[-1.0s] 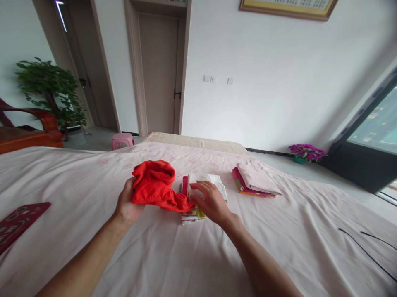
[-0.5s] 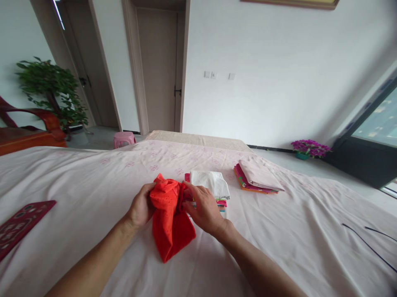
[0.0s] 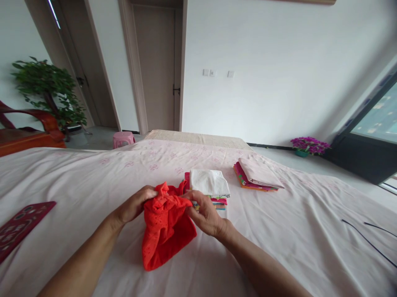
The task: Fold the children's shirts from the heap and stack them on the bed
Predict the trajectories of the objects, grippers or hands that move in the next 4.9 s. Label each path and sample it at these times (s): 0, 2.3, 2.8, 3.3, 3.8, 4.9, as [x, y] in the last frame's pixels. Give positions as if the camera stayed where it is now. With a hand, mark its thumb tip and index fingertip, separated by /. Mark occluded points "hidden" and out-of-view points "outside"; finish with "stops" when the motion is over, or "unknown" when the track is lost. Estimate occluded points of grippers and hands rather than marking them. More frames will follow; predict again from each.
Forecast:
bright red shirt: [166, 221] [88, 176] stops
white top with yellow trim: [209, 182] [156, 185] [178, 197] [193, 205] hidden [86, 191]
white shirt with green and orange print: hidden [209, 184] [209, 184] [209, 184] [209, 184] [191, 200]
left hand: [156, 193]/[154, 198] [154, 178]/[152, 172] [169, 189]/[166, 186] [183, 212]/[182, 190] unknown
right hand: [185, 207]/[184, 206] [176, 232]/[178, 187] [190, 188]/[185, 189] [197, 179]/[186, 185] [207, 186]/[203, 177] [201, 178]/[199, 178]

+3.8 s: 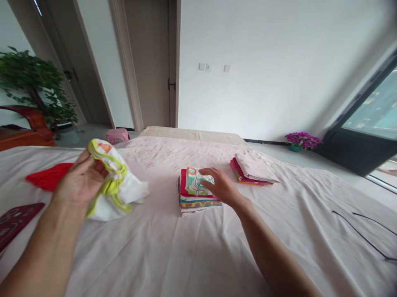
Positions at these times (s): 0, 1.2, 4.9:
white shirt with green and orange print: [198, 182] [187, 198] [91, 205]
hot pink dotted shirt: [184, 186] [184, 186] [171, 211]
right hand: [203, 183]/[199, 174] [198, 175]/[195, 175] [203, 181]/[197, 177]

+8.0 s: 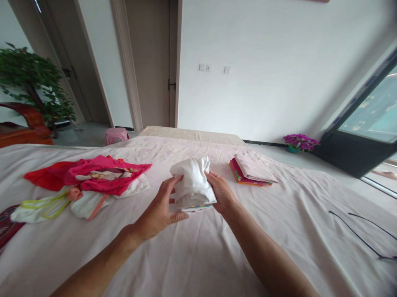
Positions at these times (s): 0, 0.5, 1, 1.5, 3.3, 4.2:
white shirt with black lettering: [193, 183] [189, 192] [185, 202] [192, 201] [113, 178] [113, 178]
teal and orange striped shirt: [190, 203] [190, 203] [190, 203] [190, 203] [190, 203] [177, 198]

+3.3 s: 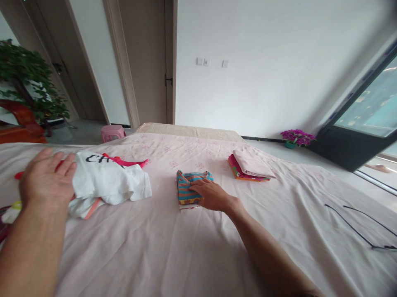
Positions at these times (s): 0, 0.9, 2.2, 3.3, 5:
teal and orange striped shirt: [191, 186] [175, 195] hidden [179, 202] [181, 196]
left hand: [61, 154]/[56, 148] [172, 191]/[176, 184] unknown
right hand: [200, 201]/[189, 193] [189, 183]/[188, 177] [188, 194]/[183, 185] [200, 181]/[195, 174] [209, 174]/[205, 173]

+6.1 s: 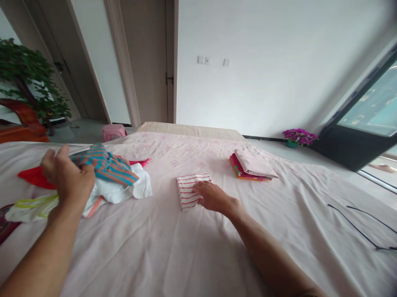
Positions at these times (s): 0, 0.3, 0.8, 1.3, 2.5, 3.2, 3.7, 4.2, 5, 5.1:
white shirt with red stripes: [191, 191] [193, 191] [185, 193] [175, 195] [176, 202] [174, 197] [94, 136] [99, 154] [91, 155] [91, 155]
pale pink shirt: [254, 163] [254, 163] [254, 163] [254, 163] [254, 163] [254, 163] [254, 163] [254, 163] [221, 153] [215, 156]
right hand: [201, 199]/[194, 196] [201, 184]/[199, 190] unknown

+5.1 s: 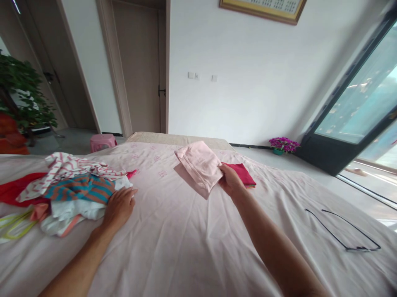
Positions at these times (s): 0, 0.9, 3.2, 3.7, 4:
pale pink shirt: [200, 166] [185, 197] hidden [57, 172] [57, 172]
dark red shirt: [241, 173] [241, 173] [228, 166] [166, 203] [166, 203]

